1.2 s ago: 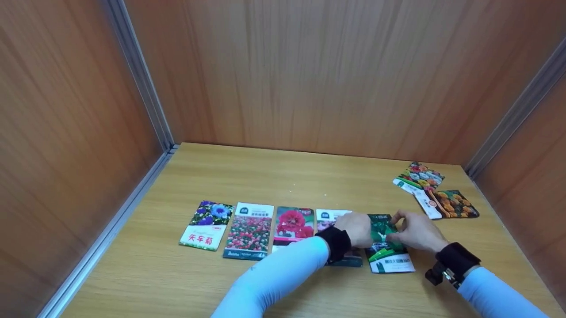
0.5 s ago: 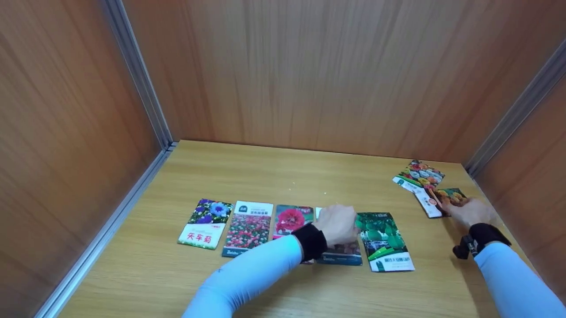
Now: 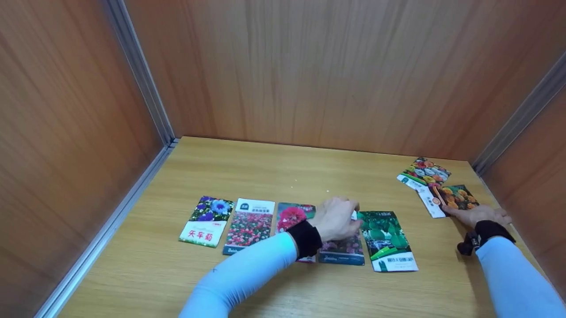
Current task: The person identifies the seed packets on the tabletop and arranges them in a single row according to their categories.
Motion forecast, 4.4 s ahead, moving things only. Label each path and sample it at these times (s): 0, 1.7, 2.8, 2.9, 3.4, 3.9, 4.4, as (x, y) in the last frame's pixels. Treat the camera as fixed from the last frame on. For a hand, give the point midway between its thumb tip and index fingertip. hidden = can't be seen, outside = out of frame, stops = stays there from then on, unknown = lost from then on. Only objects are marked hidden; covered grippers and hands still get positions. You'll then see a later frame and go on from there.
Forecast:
orange marigold seed packet: (448, 200) hidden (429, 240) stops
left hand: (355, 218) (337, 215) (315, 203) stops

